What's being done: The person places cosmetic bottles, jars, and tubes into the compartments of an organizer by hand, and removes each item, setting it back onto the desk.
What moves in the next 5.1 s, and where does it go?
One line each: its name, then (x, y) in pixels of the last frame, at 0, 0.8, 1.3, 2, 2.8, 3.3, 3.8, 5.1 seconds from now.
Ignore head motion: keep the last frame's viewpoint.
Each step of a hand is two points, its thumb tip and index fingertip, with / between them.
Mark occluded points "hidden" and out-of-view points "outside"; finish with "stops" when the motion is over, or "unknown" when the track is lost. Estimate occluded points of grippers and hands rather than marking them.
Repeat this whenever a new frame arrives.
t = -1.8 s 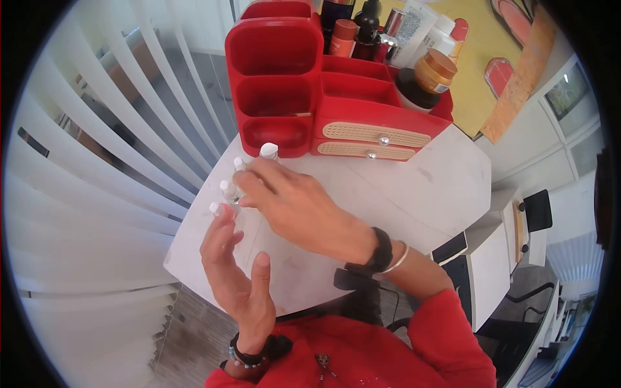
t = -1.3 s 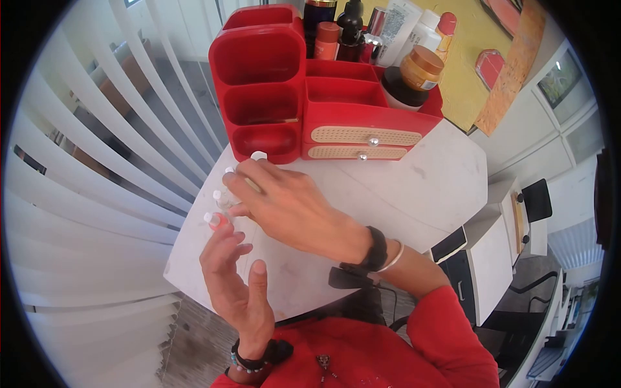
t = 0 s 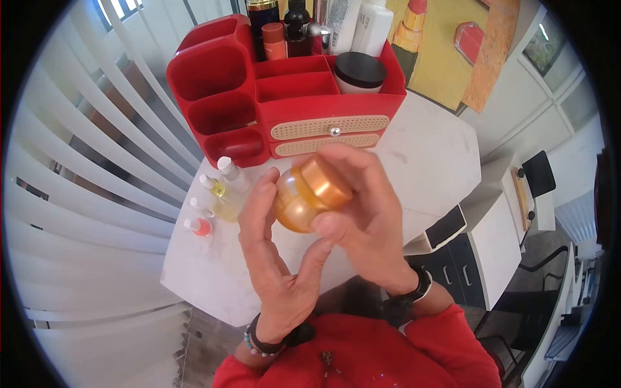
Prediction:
amber jar with copper lid: (310, 193) (307, 218) (339, 219) (408, 120) hidden hidden (406, 121) (406, 121)
cream jar with black lid: (359, 75) (359, 75) (359, 75) (359, 75) (360, 73) (384, 72) (328, 205) (416, 167)
left hand: (332, 232)/(268, 183) (303, 253)/(275, 198) (333, 244)/(313, 201) (351, 239)/(339, 210) (338, 244)/(335, 226) (327, 243)/(321, 221) (353, 243)/(292, 181) (353, 239)/(326, 200)
right hand: (307, 222)/(322, 148) (315, 236)/(317, 180) (341, 241)/(350, 187) (407, 124)/(420, 109) (358, 80)/(369, 50) (382, 88)/(409, 38) (336, 229)/(347, 157) (404, 182)/(433, 145)

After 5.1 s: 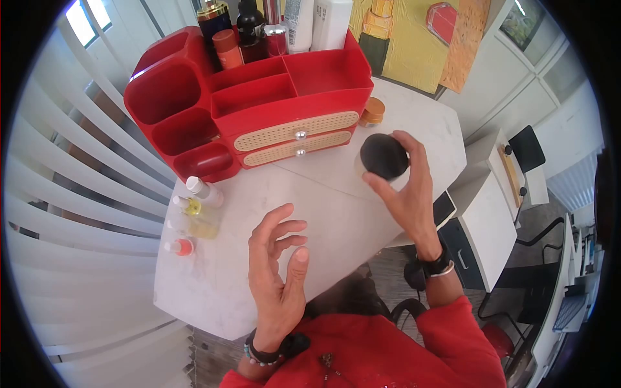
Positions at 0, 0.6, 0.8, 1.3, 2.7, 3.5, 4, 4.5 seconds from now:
cream jar with black lid: (381, 159) (376, 145) stops
white lotion bottle: (331, 22) (331, 22) (331, 22) (322, 15) (287, 216) (317, 218) (433, 103) (401, 97)
left hand: (307, 247)/(279, 208) (296, 249)/(273, 217) (297, 250)/(276, 219) (283, 256)/(279, 241) (302, 264)/(249, 208) (322, 266)/(277, 215) (303, 257)/(263, 220) (289, 257)/(257, 224)
right hand: (369, 176)/(398, 134) (376, 138)/(394, 107) (368, 53)/(391, 28) (312, 11)/outside (292, 222)/(289, 156) (314, 235)/(325, 170) (436, 103)/(456, 90) (398, 94)/(416, 80)

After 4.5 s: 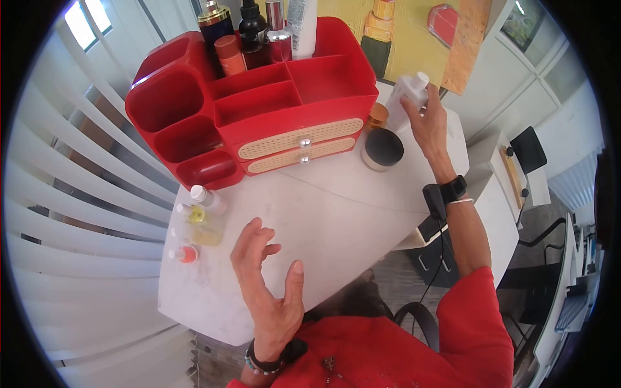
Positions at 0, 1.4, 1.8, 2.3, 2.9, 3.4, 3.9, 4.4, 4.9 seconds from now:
white squeeze tube: (302, 27) (354, 144) (315, 202) (375, 188) (439, 130) (429, 125) stops
silver and red bottle: (278, 36) (278, 36) (278, 36) (278, 36) (278, 36) (278, 36) (273, 34) (312, 25) (296, 193)
left hand: (298, 262)/(267, 230) (318, 260)/(269, 214) (303, 270)/(267, 226) (340, 263)/(311, 223) (326, 259)/(307, 229) (318, 259)/(306, 231) (297, 267)/(290, 243) (283, 261)/(277, 242) (299, 249)/(255, 208)
right hand: (404, 98)/(421, 84) (394, 119)/(396, 84) (333, 193)/(330, 153) (387, 197)/(390, 154) (444, 135)/(450, 131) (453, 130)/(474, 113) (266, 31)/(285, 5) (305, 14)/(321, 9) (305, 176)/(302, 154)

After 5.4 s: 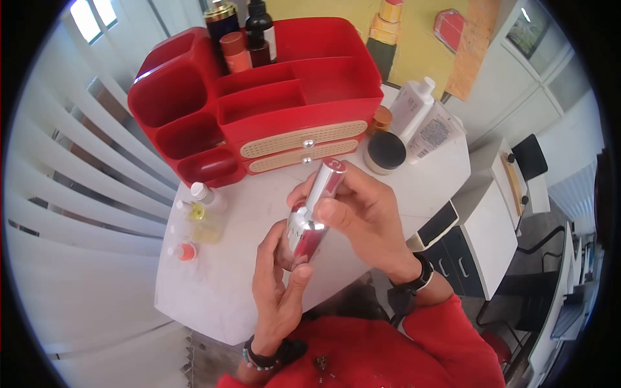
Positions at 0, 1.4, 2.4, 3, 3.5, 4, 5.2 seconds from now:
silver and red bottle: (310, 219) (425, 163) stops
small brown bottle with white label: (259, 51) (259, 51) (262, 51) (311, 65) (284, 237) (306, 231) (361, 155)
left hand: (307, 264)/(282, 223) (306, 263)/(302, 242) (283, 274)/(280, 257) (294, 266)/(291, 245) (282, 276)/(248, 234) (291, 263)/(269, 232) (286, 266)/(265, 238)
right hand: (315, 206)/(306, 183) (439, 153)/(452, 135) (258, 39)/(266, 27) (350, 41)/(352, 27) (298, 224)/(302, 191) (320, 223)/(324, 200) (369, 135)/(377, 113)

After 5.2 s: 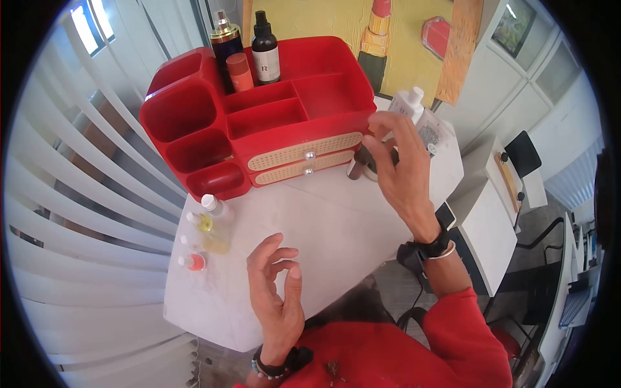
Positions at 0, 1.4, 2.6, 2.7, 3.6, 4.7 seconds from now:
black spray bottle with white label: (266, 52) (272, 49) (348, 245) (358, 237) (442, 181) (443, 173)
left hand: (298, 266)/(277, 240) (280, 270)/(268, 251) (351, 286)/(324, 248) (352, 278)/(329, 246) (345, 268)/(330, 246) (323, 273)/(313, 250)
right hand: (367, 141)/(374, 121) (267, 55)/(281, 33) (355, 264)/(353, 217) (361, 256)/(361, 210) (435, 181)/(453, 166) (322, 73)/(341, 36)

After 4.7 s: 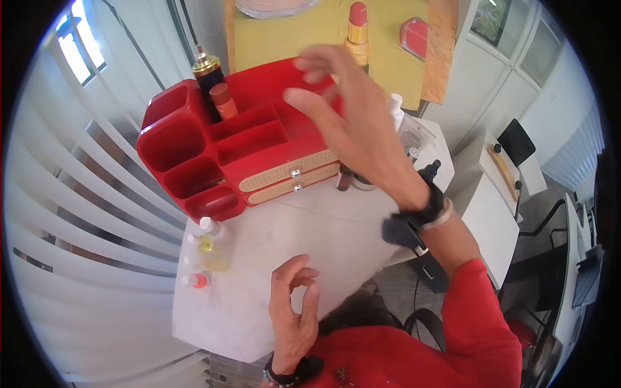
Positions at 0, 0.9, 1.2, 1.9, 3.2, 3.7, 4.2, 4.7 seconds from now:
navy pump bottle with gold collar: (210, 79) (223, 52) (283, 39) (335, 229) (396, 180) stops
coral pink bottle: (224, 102) (224, 102) (224, 102) (224, 102) (224, 102) (224, 102) (237, 110) (308, 253)
left hand: (316, 282)/(305, 261) (281, 293)/(274, 276) (288, 288)/(283, 273) (334, 275)/(299, 238) (327, 262)/(309, 237) (309, 277)/(287, 252) (282, 283)/(258, 260) (312, 281)/(280, 249)
right hand: (293, 97)/(307, 59) (212, 35)/(235, 20) (295, 8)/outside (356, 224)/(349, 176) (416, 189)/(442, 164) (245, 109)/(247, 74) (234, 107)/(250, 92) (317, 257)/(313, 219)

